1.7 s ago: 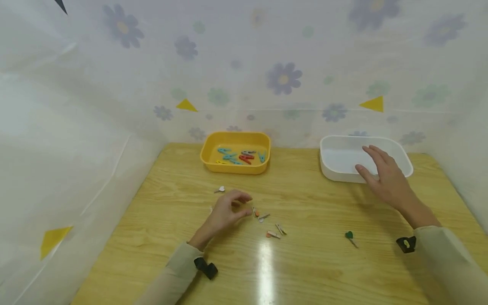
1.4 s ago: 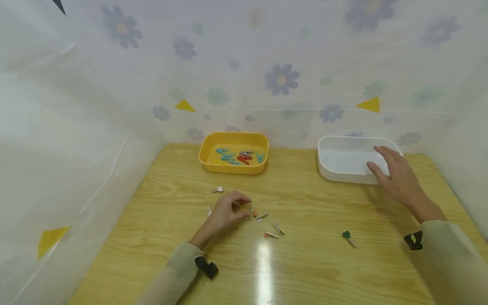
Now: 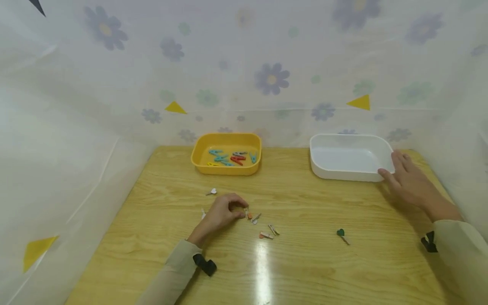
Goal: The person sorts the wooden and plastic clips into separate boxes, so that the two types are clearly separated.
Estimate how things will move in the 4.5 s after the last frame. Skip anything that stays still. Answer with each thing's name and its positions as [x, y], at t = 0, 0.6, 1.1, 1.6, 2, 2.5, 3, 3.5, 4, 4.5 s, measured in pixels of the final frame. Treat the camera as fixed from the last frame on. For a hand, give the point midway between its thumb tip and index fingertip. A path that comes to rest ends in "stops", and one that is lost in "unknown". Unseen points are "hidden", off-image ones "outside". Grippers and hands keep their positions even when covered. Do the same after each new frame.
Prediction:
wooden clip with orange decoration: [248, 214] [251, 213] [251, 212] [251, 210] [256, 206] [270, 193] [288, 183] [301, 172] [316, 163] [321, 157]
left hand: [249, 211] [249, 212] [249, 211] [250, 210] [253, 206] [268, 195] [287, 184] [301, 172] [314, 164] [319, 158]

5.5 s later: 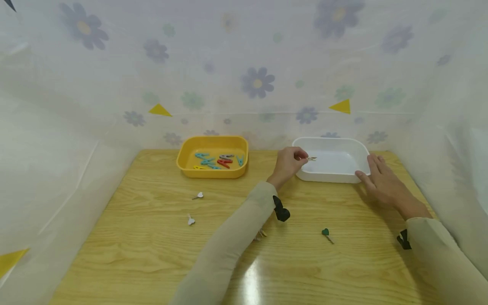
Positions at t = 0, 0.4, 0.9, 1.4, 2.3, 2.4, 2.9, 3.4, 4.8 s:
wooden clip with orange decoration: [312, 158] [312, 160] [308, 170] stops
left hand: [311, 159] [311, 159] [309, 160] [301, 168] [246, 187] [241, 189] [210, 191] [197, 195] [196, 198]

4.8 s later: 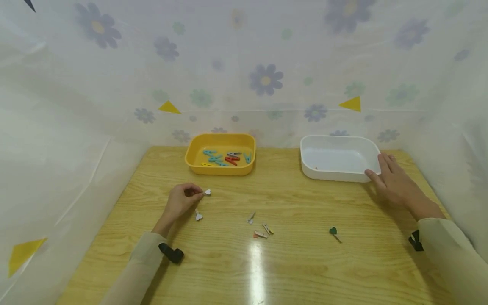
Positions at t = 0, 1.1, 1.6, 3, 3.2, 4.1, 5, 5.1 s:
wooden clip with white heart: [207, 193] [237, 180] [258, 174] [311, 160] [317, 157] [321, 156] [317, 160] [316, 160]
left hand: [204, 194] [234, 181] [255, 175] [309, 159] [314, 157] [320, 156] [323, 169] [325, 174]

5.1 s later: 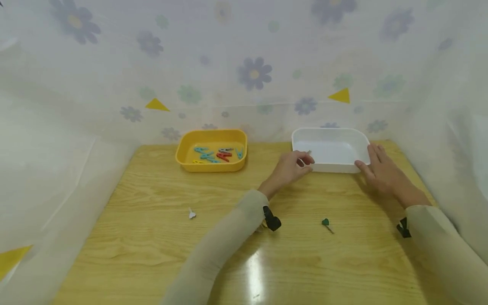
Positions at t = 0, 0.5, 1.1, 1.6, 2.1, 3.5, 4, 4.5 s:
wooden clip with green heart: [326, 225] [326, 225] [326, 225] [327, 225] [326, 224] [316, 187] [315, 166] [321, 157]
left hand: [316, 167] [325, 196] [329, 218] [330, 224] [328, 222] [319, 186] [318, 165] [323, 155]

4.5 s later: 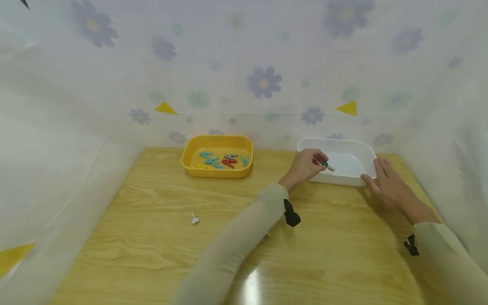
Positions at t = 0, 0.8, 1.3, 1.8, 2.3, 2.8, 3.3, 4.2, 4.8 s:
wooden clip with green heart: [327, 166] [337, 165] [334, 171] stops
left hand: [330, 164] [340, 163] [343, 164] [346, 167] [329, 181] [299, 190] [273, 200] [252, 220] [250, 219]

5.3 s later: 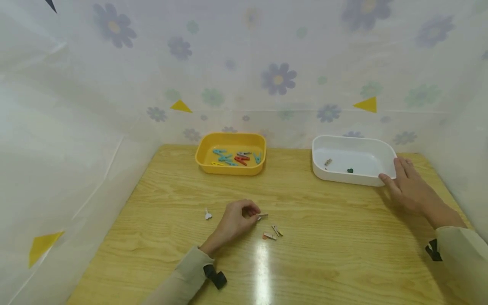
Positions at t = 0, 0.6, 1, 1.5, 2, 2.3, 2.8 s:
wooden clip with pale pink heart: [262, 216] [270, 204] [281, 193] [300, 178] [315, 165] [323, 162] [338, 160]
left hand: [261, 215] [270, 203] [281, 193] [300, 178] [316, 165] [323, 162] [338, 160]

